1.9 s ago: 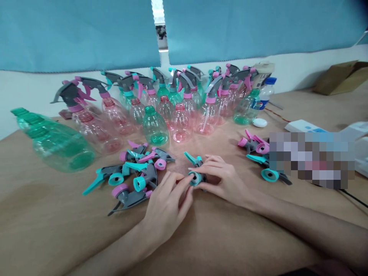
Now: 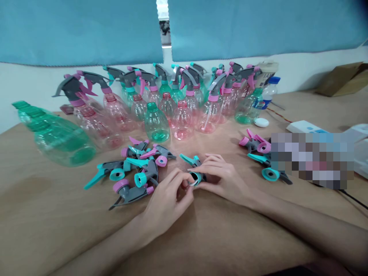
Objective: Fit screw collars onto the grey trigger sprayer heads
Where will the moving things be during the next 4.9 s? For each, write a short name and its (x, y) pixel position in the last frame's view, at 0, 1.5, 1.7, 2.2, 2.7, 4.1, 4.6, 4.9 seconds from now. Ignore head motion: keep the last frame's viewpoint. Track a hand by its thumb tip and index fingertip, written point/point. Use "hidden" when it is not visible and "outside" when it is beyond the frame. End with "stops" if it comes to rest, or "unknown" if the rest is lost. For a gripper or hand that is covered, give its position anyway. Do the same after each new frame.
left hand: (186, 187)/(193, 188) (190, 183)/(191, 185) (190, 183)/(190, 185) (190, 184)/(192, 183) (190, 183)/(191, 184) (183, 177)/(191, 183) (191, 184)/(196, 177) (194, 189)/(196, 191)

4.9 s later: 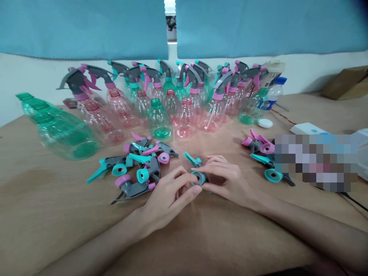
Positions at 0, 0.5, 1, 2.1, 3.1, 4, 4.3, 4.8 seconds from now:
grey trigger sprayer head with teal collar: (200, 174) (199, 175) (199, 172) (199, 176) (195, 180) (198, 178) (198, 180) (276, 151)
left hand: (197, 186)/(198, 188) (194, 182)/(195, 188) (196, 183)/(205, 182) (192, 187)/(197, 184) (193, 192)/(196, 181) (197, 181)/(200, 174) (196, 178)/(197, 174) (193, 181)/(196, 181)
right hand: (199, 186)/(193, 172) (199, 187)/(194, 173) (202, 182)/(196, 171) (201, 188)/(196, 174) (199, 195)/(191, 187) (198, 191)/(192, 177) (197, 193)/(192, 178) (266, 159)/(261, 147)

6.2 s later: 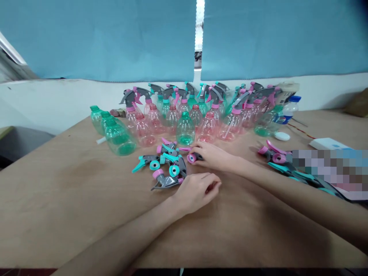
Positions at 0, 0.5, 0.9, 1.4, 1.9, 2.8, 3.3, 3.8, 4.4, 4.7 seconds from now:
grey trigger sprayer head with pink collar: (194, 157) (217, 165) (227, 168) (229, 169) (228, 169) (227, 171) (227, 172) (227, 169) (228, 170) (228, 172)
small white gasket disc: (191, 158) (214, 166) (224, 170) (226, 171) (224, 170) (224, 172) (224, 172) (225, 170) (225, 172) (225, 174)
left hand: (217, 185)/(219, 187) (216, 184)/(220, 183) (219, 183)/(221, 174) (220, 184)/(225, 174) (220, 184)/(224, 175) (220, 179)/(225, 173) (220, 177)/(223, 175) (219, 180)/(223, 172) (221, 178)/(224, 173) (222, 177)/(222, 176)
right hand: (193, 162)/(190, 156) (217, 172)/(212, 164) (225, 176)/(224, 168) (226, 178)/(224, 169) (226, 178)/(221, 168) (224, 178)/(219, 169) (224, 181)/(220, 171) stops

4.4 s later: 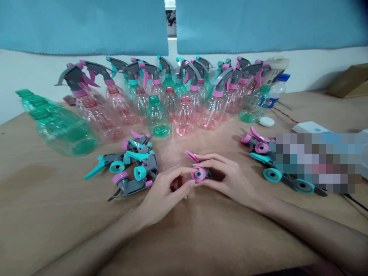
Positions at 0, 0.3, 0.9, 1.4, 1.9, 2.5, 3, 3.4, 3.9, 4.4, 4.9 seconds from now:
small white gasket disc: (198, 174) (198, 177) (198, 177) (194, 181) (193, 181) (192, 181) (193, 181) (194, 180) (191, 177) (190, 175) (195, 176)
left hand: (194, 181)/(199, 174) (194, 180)/(197, 178) (193, 179)/(197, 179) (196, 185)/(193, 183) (193, 186)/(191, 187) (193, 183)/(191, 186) (197, 183)/(194, 186) (195, 182)/(191, 185) (196, 182)/(190, 177) (192, 180)/(190, 175) (190, 179)/(194, 174)
right hand: (199, 183)/(195, 169) (199, 184)/(193, 170) (199, 185)/(193, 172) (197, 187)/(192, 176) (198, 189)/(192, 177) (198, 186)/(193, 172) (197, 185)/(194, 173) (197, 184)/(193, 172) (198, 183)/(193, 171) stops

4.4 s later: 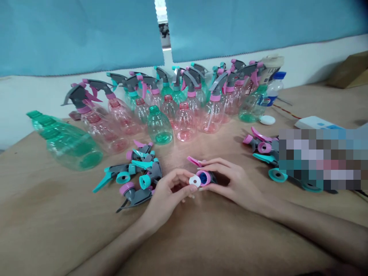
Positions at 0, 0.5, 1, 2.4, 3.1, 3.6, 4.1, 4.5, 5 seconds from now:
grey trigger sprayer head with pink collar: (206, 177) (208, 181) (208, 186) (208, 186) (210, 182) (209, 185) (208, 182) (207, 186) (221, 165)
small white gasket disc: (195, 182) (200, 183) (202, 187) (204, 188) hidden hidden (204, 184) (211, 175) (218, 165)
left hand: (197, 187)/(195, 181) (195, 186)/(199, 180) (196, 191)/(199, 187) (202, 206)/(210, 197) (202, 200)/(211, 191) (205, 202)/(212, 193) (200, 196)/(204, 185) (204, 200)/(206, 195) (197, 192)/(198, 181)
right hand: (205, 187)/(199, 174) (204, 190)/(198, 175) (205, 198)/(198, 183) (206, 197)/(198, 183) (206, 192)/(199, 178) (206, 197)/(198, 181) (205, 192)/(198, 179) (204, 196)/(197, 184) (218, 176)/(217, 164)

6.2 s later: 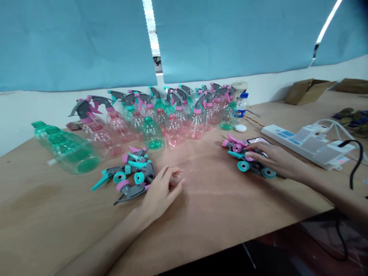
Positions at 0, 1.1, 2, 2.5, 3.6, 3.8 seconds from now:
grey trigger sprayer head with teal collar: (135, 162) (136, 171) (173, 150) (187, 175) stops
left hand: (182, 181)/(182, 175) (185, 191)/(187, 191) (184, 191)/(187, 192) (181, 185)/(184, 186) (182, 186)/(187, 176) (183, 185)/(186, 178)
right hand: (247, 155)/(244, 152) (127, 184)/(131, 171) (165, 161)/(166, 152) (185, 183)/(176, 177) (186, 182)/(181, 172) (185, 185)/(180, 174)

